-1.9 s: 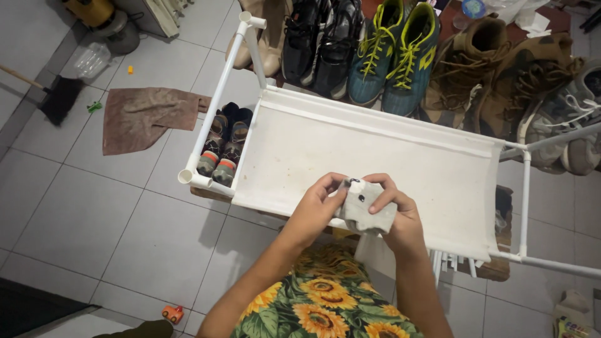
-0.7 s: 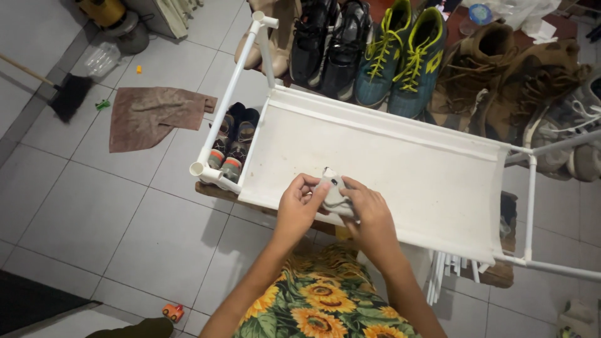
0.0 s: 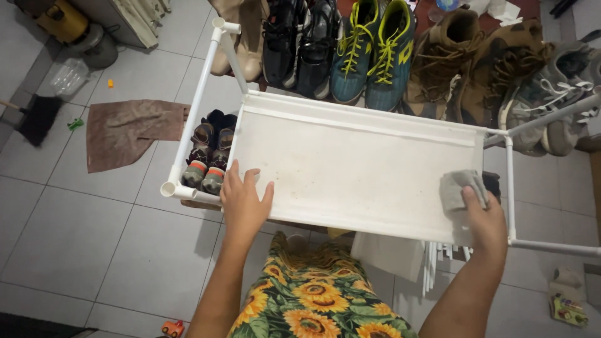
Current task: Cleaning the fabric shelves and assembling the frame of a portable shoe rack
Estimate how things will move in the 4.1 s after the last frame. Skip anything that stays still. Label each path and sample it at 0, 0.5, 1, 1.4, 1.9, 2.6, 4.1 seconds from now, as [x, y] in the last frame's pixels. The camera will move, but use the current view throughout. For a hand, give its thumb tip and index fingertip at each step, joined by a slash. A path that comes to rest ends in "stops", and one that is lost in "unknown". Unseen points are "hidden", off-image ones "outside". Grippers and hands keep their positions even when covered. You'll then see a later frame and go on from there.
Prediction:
grey wiping cloth: [462, 191] [469, 188] [481, 188] [372, 160] [257, 194] [278, 188] [372, 136]
white fabric shelf panel: [357, 167] [362, 164] [373, 165] [368, 166] [373, 168] [385, 167] [376, 164]
left hand: [270, 184]/[258, 173] [277, 192]/[270, 182] [274, 192]/[271, 182] [280, 217]/[288, 227] [275, 196]/[273, 193] [281, 191]/[284, 189] [274, 197]/[275, 199]
right hand: [469, 189]/[470, 191] [475, 186]/[486, 195] [488, 187]/[496, 195] [374, 173]/[382, 157] [270, 194]/[255, 193] [293, 193]/[284, 186] [374, 151]/[379, 137]

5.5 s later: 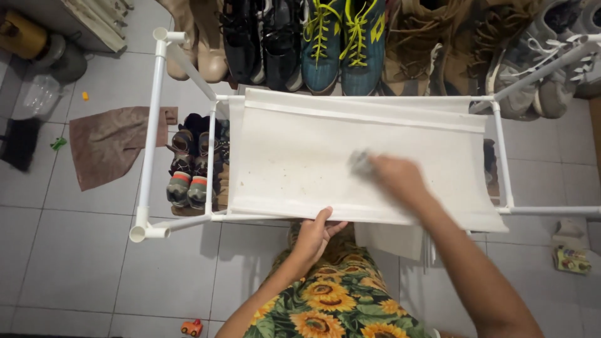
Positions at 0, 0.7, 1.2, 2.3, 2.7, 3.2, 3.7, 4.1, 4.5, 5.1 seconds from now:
grey wiping cloth: [362, 163] [387, 145] [348, 184] [382, 181] [450, 142] [463, 136] [437, 113] [376, 171] [454, 162] [433, 169]
white fabric shelf panel: [362, 158] [364, 155] [368, 156] [370, 153] [363, 152] [362, 152] [353, 154] [354, 147] [351, 147] [346, 145]
left hand: [331, 212]/[327, 213] [329, 207]/[330, 210] [331, 199]/[335, 205] [328, 197]/[333, 204] [325, 199]/[330, 204] [325, 199]/[329, 204] [343, 196]/[346, 203] [349, 196]/[344, 200] stops
right hand: [378, 172]/[374, 161] [394, 165]/[399, 143] [357, 201]/[357, 180] [393, 204]/[393, 172] [450, 159]/[462, 146] [463, 145]/[480, 137] [435, 133]/[450, 117] [387, 186]/[389, 161] [446, 176]/[461, 159] [433, 187]/[440, 164]

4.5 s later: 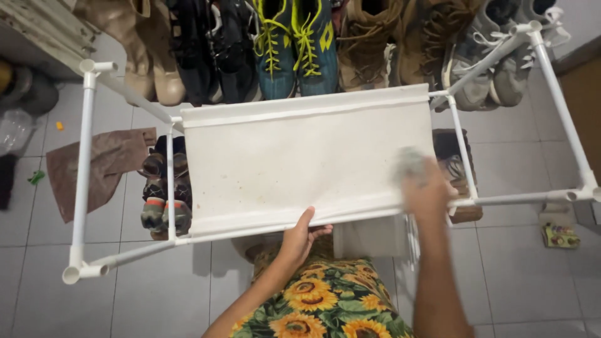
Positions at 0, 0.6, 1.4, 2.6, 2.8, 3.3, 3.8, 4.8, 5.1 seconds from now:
grey wiping cloth: [409, 166] [389, 175] [331, 180] [342, 98] [361, 101] [340, 124] [420, 116] [377, 173] [403, 165]
right hand: [403, 181]/[416, 161] [391, 192]/[395, 169] [347, 194]/[345, 169] [349, 117]/[363, 89] [366, 121]/[378, 92] [350, 138]/[355, 113] [408, 132]/[429, 109] [375, 192]/[388, 165] [397, 184]/[408, 160]

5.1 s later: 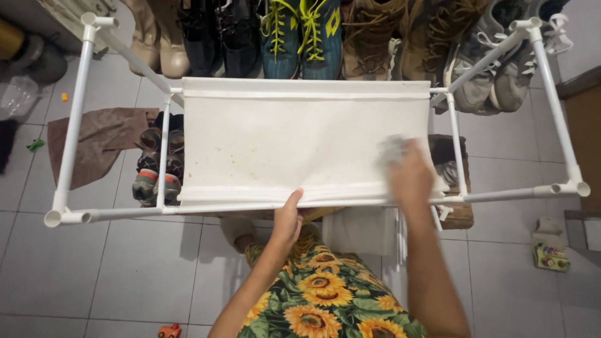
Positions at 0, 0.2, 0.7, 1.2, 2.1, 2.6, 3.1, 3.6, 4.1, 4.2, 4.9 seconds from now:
grey wiping cloth: [393, 151] [329, 181] [394, 155] [184, 181] [260, 152] [285, 150] [198, 144] [297, 120] [210, 124] [210, 127] [230, 99]
white fabric shelf panel: [308, 143] [308, 142] [308, 139] [307, 143] [318, 141] [313, 140] [312, 142] [310, 148] [313, 147] [320, 146] [321, 147]
left hand: [306, 187]/[292, 194] [305, 190]/[291, 196] [286, 190]/[288, 196] [179, 200]/[196, 202] [197, 191]/[203, 195] [200, 185]/[199, 187] [201, 189]/[201, 189] [202, 195]/[222, 204] [200, 145]/[191, 133] [198, 141]/[185, 132] [200, 116]/[192, 119]
right hand: [385, 169]/[399, 147] [333, 202]/[339, 174] [386, 170]/[402, 155] [189, 194]/[183, 171] [260, 169]/[271, 144] [285, 165]/[297, 142] [205, 155]/[211, 127] [291, 130]/[303, 112] [211, 137]/[221, 119] [214, 137]/[223, 121] [236, 117]/[247, 90]

